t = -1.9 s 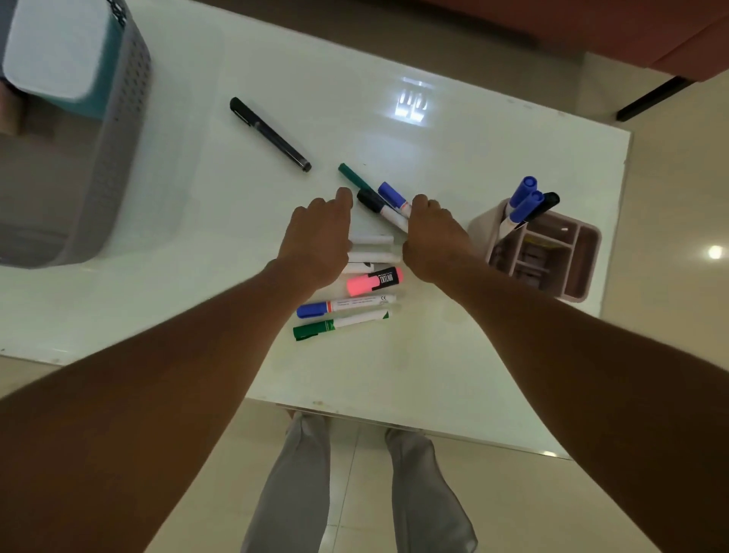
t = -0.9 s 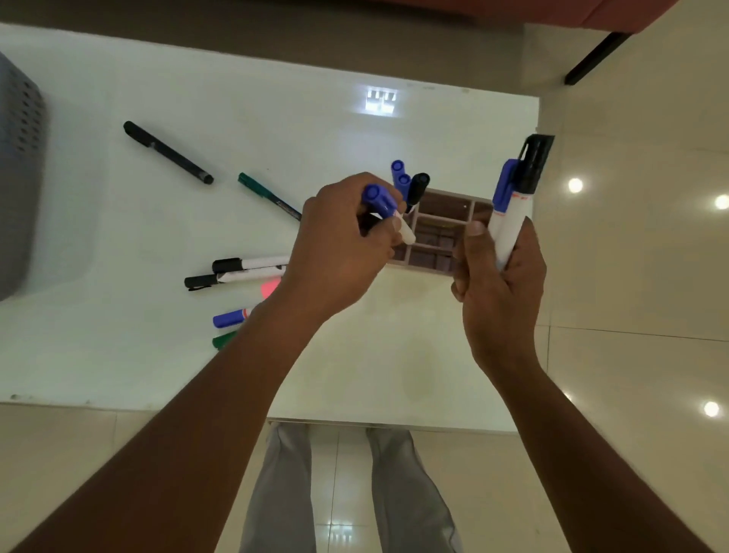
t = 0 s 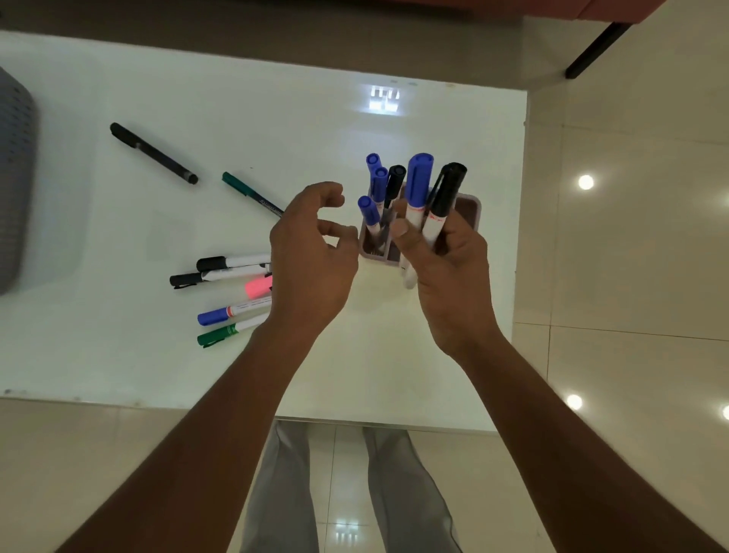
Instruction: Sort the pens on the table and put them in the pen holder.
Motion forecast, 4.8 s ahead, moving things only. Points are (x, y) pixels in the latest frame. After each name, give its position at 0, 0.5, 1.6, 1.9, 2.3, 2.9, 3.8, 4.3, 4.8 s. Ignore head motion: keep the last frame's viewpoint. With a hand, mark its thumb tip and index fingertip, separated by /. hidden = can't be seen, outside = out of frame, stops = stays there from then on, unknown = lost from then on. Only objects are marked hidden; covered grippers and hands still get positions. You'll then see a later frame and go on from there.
white marker with blue cap: (413, 217) (388, 222) (383, 208) stops
white marker with black cap: (435, 220) (415, 233) (495, 171) (467, 198) (463, 211) (474, 191) stops
white marker with black cap: (237, 261) (237, 261) (237, 261) (237, 261) (237, 261) (237, 261) (234, 261) (224, 247) (422, 205)
white marker with black clip cap: (221, 275) (221, 275) (221, 275) (221, 275) (221, 275) (221, 275) (228, 274) (205, 254) (407, 210)
left hand: (350, 224)/(341, 184) (362, 207)/(368, 196) (410, 272)/(411, 267) (376, 279)/(382, 266) (292, 283)/(299, 274) (242, 300)/(249, 289) (185, 295)/(173, 262) (179, 271)/(172, 250) (387, 212)/(389, 172)
right hand: (401, 221)/(400, 211) (381, 233)/(385, 224) (490, 165)/(493, 152) (461, 205)/(467, 181) (448, 214)/(466, 192) (467, 226)/(477, 214) (250, 263)/(245, 240) (238, 258)/(228, 251) (397, 217)/(403, 192)

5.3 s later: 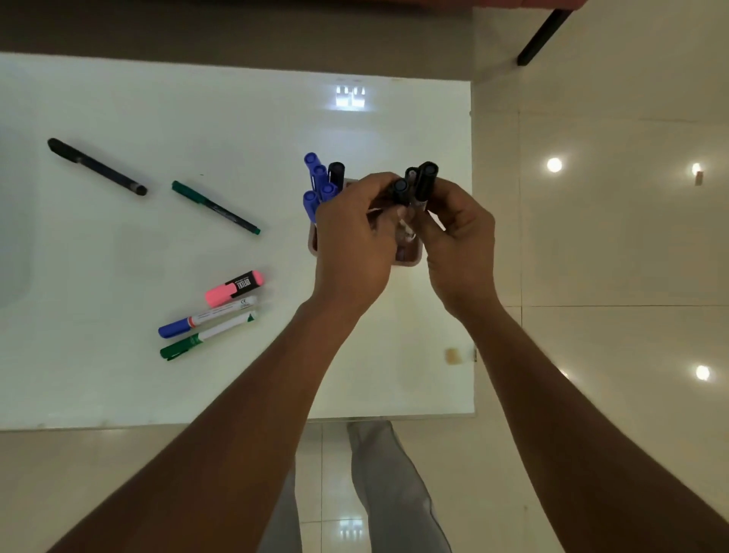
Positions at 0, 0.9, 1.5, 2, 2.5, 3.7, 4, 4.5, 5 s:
white marker with blue cap: (207, 316) (207, 316) (207, 316) (207, 316) (193, 324) (423, 210) stops
white marker with green cap: (207, 334) (207, 334) (207, 334) (194, 340) (178, 339) (407, 237) (417, 231) stops
left hand: (391, 207)/(400, 183) (376, 228)/(388, 207) (294, 291)/(297, 272) (208, 338)/(218, 340) (179, 336)/(193, 329) (402, 243)/(405, 213) (401, 245)/(407, 222) (264, 263)/(268, 253) (108, 172)/(108, 190)
right hand: (410, 211)/(413, 183) (419, 213)/(428, 187) (383, 264)/(391, 252) (199, 317)/(177, 299) (193, 326)/(183, 317) (433, 240)/(443, 202) (425, 256)/(433, 224) (291, 287)/(285, 278) (219, 210)/(220, 194)

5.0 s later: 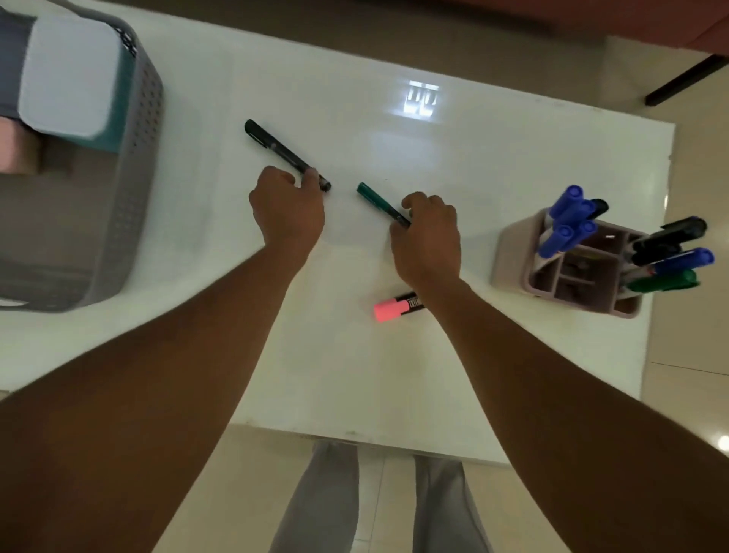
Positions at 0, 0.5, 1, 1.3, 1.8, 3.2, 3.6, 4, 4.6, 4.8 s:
black pen: (288, 155) (388, 162) (584, 243) (567, 265) (587, 251) (562, 274) stops
thin green pen: (395, 214) (422, 199) (728, 252) (727, 257) outside outside stops
pink highlighter: (401, 306) (401, 306) (401, 306) (401, 306) (401, 306) (465, 324) (637, 322) outside (621, 211) (617, 225)
left hand: (310, 164)/(296, 182) (409, 191)/(399, 201) (575, 273)/(586, 254) (570, 285)/(570, 263) (604, 251)/(563, 231) (482, 326)/(469, 296) (645, 322)/(615, 285) (711, 246)/(728, 218) (533, 208)/(543, 180) (507, 227)/(510, 207)
right hand: (405, 221)/(405, 203) (427, 213)/(423, 208) (688, 269)/(692, 255) (687, 274)/(690, 258) (722, 321)/outside (514, 343)/(514, 324) (629, 291)/(624, 283) (681, 272)/(683, 225) (603, 222)/(608, 215) (608, 231)/(597, 214)

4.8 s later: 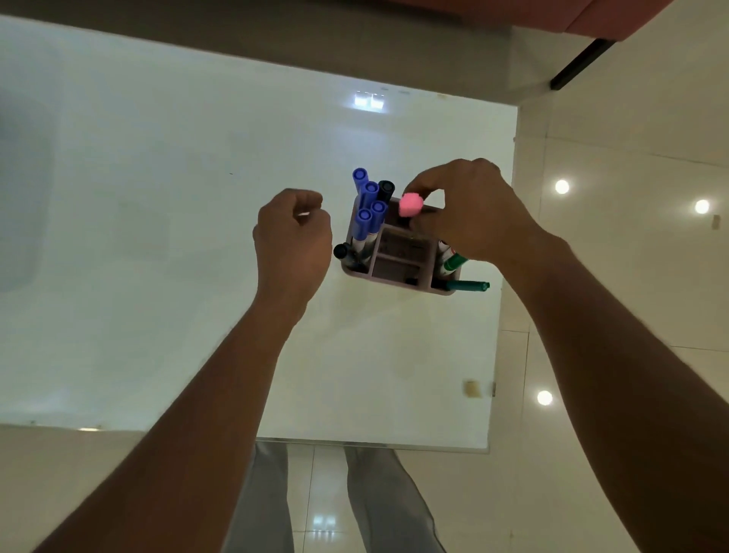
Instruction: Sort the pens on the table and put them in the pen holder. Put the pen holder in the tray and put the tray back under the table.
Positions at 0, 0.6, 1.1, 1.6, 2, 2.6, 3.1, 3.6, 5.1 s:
pink highlighter: (411, 208) (368, 200) stops
mauve compartment pen holder: (402, 247) (398, 248) (372, 248) (31, 304) outside outside outside (277, 283) (277, 283)
gray perforated plastic tray: outside outside outside outside outside outside outside (8, 181) outside
left hand: (312, 215)/(321, 195) (323, 223)/(356, 226) (319, 224)/(343, 225) outside outside outside outside outside outside
right hand: (412, 214)/(405, 198) (517, 228)/(485, 239) (433, 259)/(404, 256) (160, 308)/(100, 308) outside outside outside outside outside

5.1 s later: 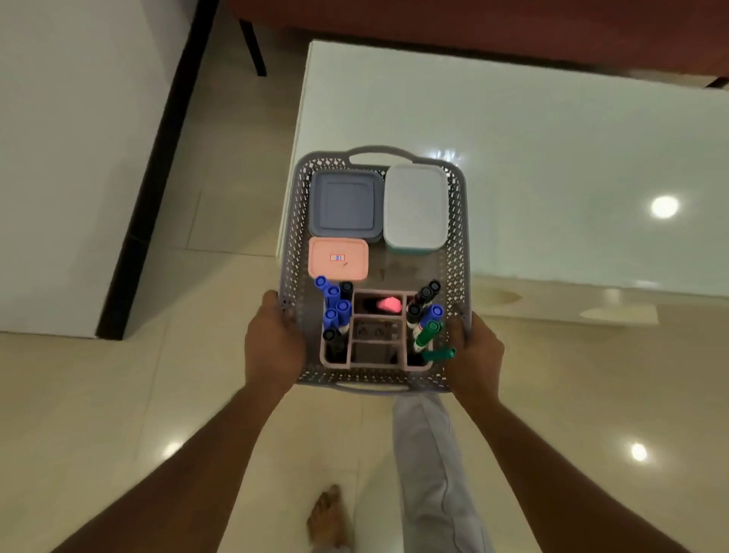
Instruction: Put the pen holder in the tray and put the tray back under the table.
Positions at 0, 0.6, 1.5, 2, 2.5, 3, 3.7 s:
gray perforated plastic tray: (377, 274) (376, 450) (394, 302) (395, 261) (393, 266) (397, 245) (401, 236)
left hand: (289, 313)/(287, 314) (313, 511)/(304, 512) (348, 341)/(346, 338) (357, 286)/(351, 282) (358, 307)/(350, 316) (363, 290)/(360, 287) (369, 301)/(367, 269)
right hand: (456, 317)/(447, 330) (454, 506)/(442, 502) (443, 341)/(439, 341) (434, 298)/(433, 294) (428, 314)/(436, 315) (419, 292)/(438, 281) (414, 289)/(426, 276)

